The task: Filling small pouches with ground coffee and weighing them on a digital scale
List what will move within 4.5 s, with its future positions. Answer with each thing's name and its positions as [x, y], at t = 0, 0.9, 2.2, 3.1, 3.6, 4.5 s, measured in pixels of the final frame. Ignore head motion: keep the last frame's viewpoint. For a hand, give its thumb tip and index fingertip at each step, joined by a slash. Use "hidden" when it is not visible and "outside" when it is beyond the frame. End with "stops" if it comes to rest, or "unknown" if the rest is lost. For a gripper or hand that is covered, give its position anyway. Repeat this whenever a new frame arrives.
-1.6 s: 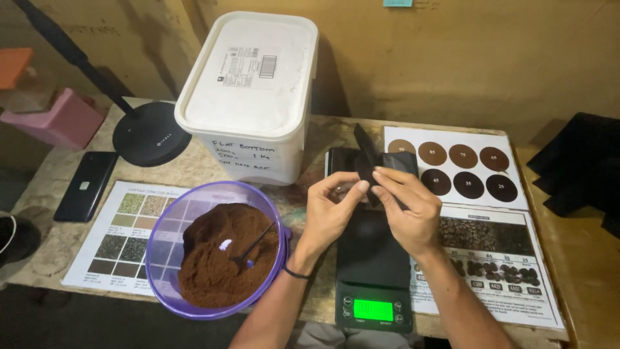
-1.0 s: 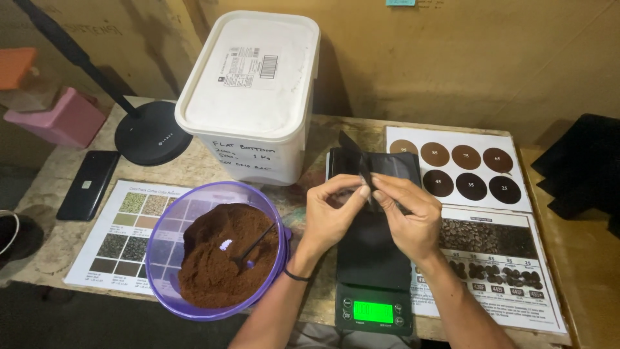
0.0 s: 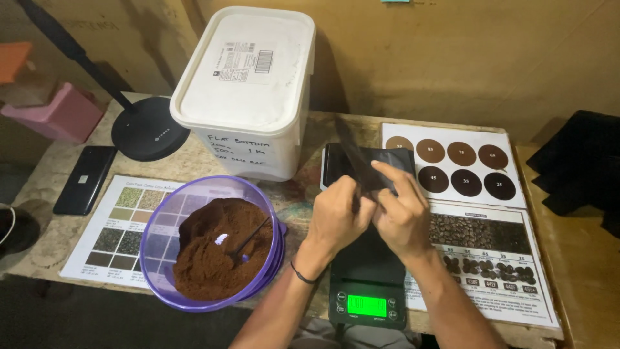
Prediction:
small black foil-lined pouch: [356, 158] [381, 173] [394, 186] [395, 188] [378, 203] [334, 274]
left hand: [361, 194]/[357, 201] [341, 174]/[335, 160] [338, 186]/[350, 189] [344, 183]/[348, 183] [323, 215]/[315, 216] [346, 292]/[321, 249]
right hand: [373, 188]/[374, 197] [411, 203]/[414, 193] [413, 200]/[413, 182] [416, 200]/[418, 180] [400, 214]/[401, 190] [340, 294]/[316, 253]

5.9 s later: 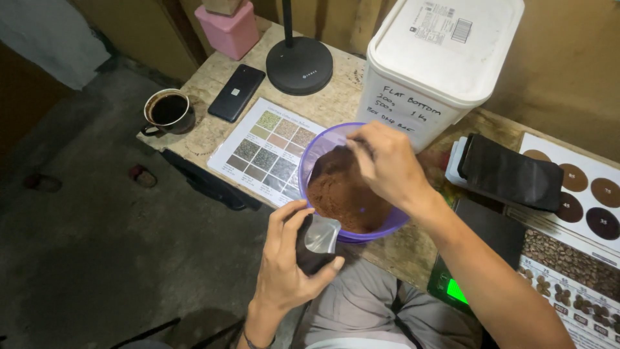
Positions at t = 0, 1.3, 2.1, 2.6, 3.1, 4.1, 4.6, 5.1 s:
small black foil-lined pouch: [317, 243] [321, 235] [318, 196] [327, 196] [311, 209] [331, 193] [328, 200] [320, 203]
black spoon: hidden [371, 194] [397, 143] [374, 161] [354, 178] [385, 140] [376, 153] hidden
left hand: [340, 256]/[311, 211] [349, 249]/[315, 203] [340, 207]/[304, 177] [357, 214]/[317, 172] [339, 221]/[300, 187] [354, 206]/[315, 170] [356, 213]/[315, 175] [347, 215]/[304, 178]
right hand: [351, 142]/[347, 141] [368, 179]/[373, 187] [414, 117]/[409, 128] [370, 182]/[354, 189] [359, 158]/[360, 168] [397, 116]/[389, 122] [404, 132]/[395, 134] [354, 171]/[356, 184]

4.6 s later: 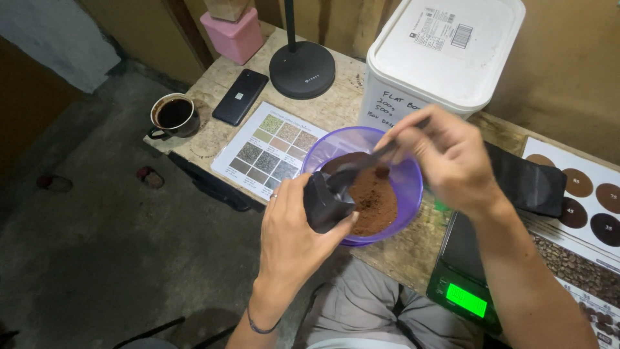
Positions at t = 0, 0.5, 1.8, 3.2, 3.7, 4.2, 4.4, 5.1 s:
small black foil-lined pouch: [326, 203] [319, 206] [320, 206] [329, 200] [324, 207] [343, 215] [373, 213] [512, 208]
black spoon: [373, 157] hidden [380, 139] hidden [374, 161] [377, 183] [375, 184] [371, 186]
left hand: [353, 216]/[314, 178] [345, 218]/[303, 181] [348, 219]/[306, 183] [357, 214]/[319, 179] [358, 220]/[308, 183] [379, 228]/[334, 203] [412, 227]/[367, 197] [535, 215]/[512, 169]
right hand: [400, 138]/[391, 140] [353, 174]/[355, 187] [404, 112]/[398, 115] [363, 191]/[350, 194] [387, 142]/[380, 141] [400, 165]/[400, 164] [437, 185]/[409, 157] [521, 236]/[526, 233]

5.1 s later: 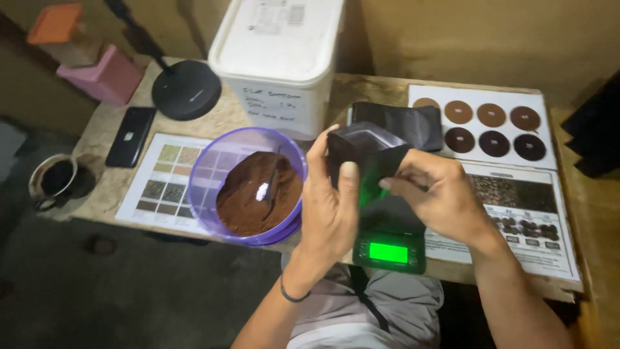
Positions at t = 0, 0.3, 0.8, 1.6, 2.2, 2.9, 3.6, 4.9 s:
small black foil-lined pouch: [366, 163] [402, 169] [407, 186] [403, 188] [406, 182] [267, 240] [212, 244] [224, 234]
black spoon: [271, 184] [271, 184] [271, 184] [271, 184] [271, 184] [271, 184] [247, 199] [260, 152]
left hand: [352, 167]/[331, 130] [371, 175]/[373, 167] [378, 187]/[379, 186] [349, 183]/[347, 182] [408, 195]/[381, 146] [292, 242]/[268, 222] [232, 243]/[195, 243] [244, 235]/[197, 232]
right hand: [382, 185]/[381, 181] [420, 177]/[420, 172] [426, 192]/[426, 184] [443, 183]/[440, 198] [445, 173]/[438, 172] [288, 181]/[273, 177] [244, 194]/[242, 191] [258, 129]/[260, 130]

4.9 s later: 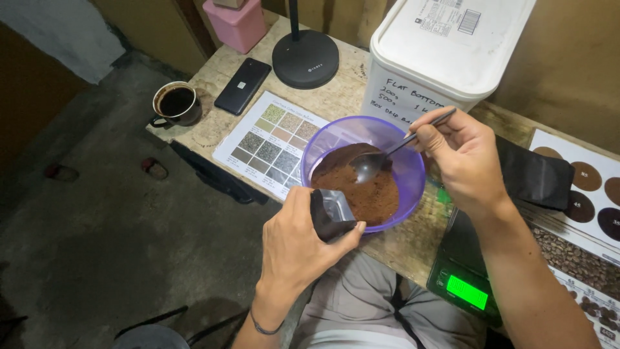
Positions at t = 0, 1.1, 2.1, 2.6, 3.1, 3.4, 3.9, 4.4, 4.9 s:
small black foil-lined pouch: [331, 214] [331, 214] [401, 210] [512, 218] [525, 229] [524, 227] [512, 225] stops
black spoon: [395, 148] [384, 156] [397, 158] stops
left hand: [362, 224]/[316, 205] [361, 223]/[315, 208] [449, 225]/[394, 193] [486, 214]/[499, 205] [500, 218]/[507, 216] [487, 217]/[492, 217] [462, 206]/[457, 206] [459, 206]/[447, 212] [482, 213]/[486, 186]
right hand: [417, 128]/[415, 128] [403, 134]/[397, 136] [427, 270]/[435, 257] [526, 225]/[530, 228] [552, 237]/[557, 232] [544, 246]/[553, 235] [557, 241]/[542, 262] [562, 244]/[547, 248] [584, 249]/[591, 238]

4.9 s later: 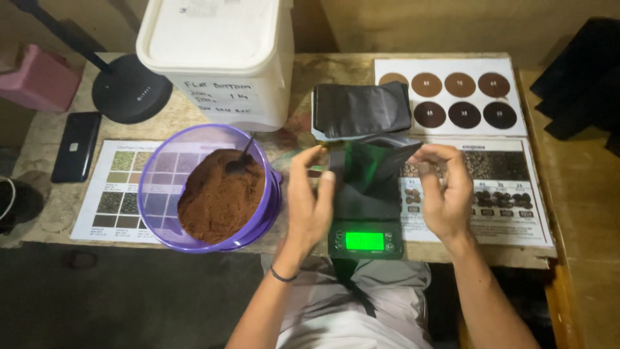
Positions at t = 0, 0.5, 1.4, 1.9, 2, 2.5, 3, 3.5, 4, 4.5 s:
small black foil-lined pouch: [376, 164] [314, 202] [197, 249] [202, 243] [199, 245] [198, 248] [208, 234] [342, 173] [382, 168] [380, 166]
black spoon: [242, 155] [242, 155] [203, 179] [184, 241] [196, 226] [232, 172] [254, 176] stops
left hand: [326, 174]/[318, 148] [352, 216]/[289, 182] [206, 257]/[153, 255] [213, 253]/[156, 258] [208, 254]/[154, 256] [212, 256]/[156, 252] [223, 239]/[179, 232] [306, 187]/[300, 149] [349, 172]/[351, 168] [317, 169]/[315, 160]
right hand: [422, 164]/[422, 152] [329, 223]/[334, 224] [194, 181]/[188, 175] [154, 235]/[164, 237] [173, 208]/[173, 217] [221, 158]/[222, 160] [257, 210]/[261, 214] [358, 183]/[358, 177] [397, 167]/[395, 161] [441, 150]/[428, 173]

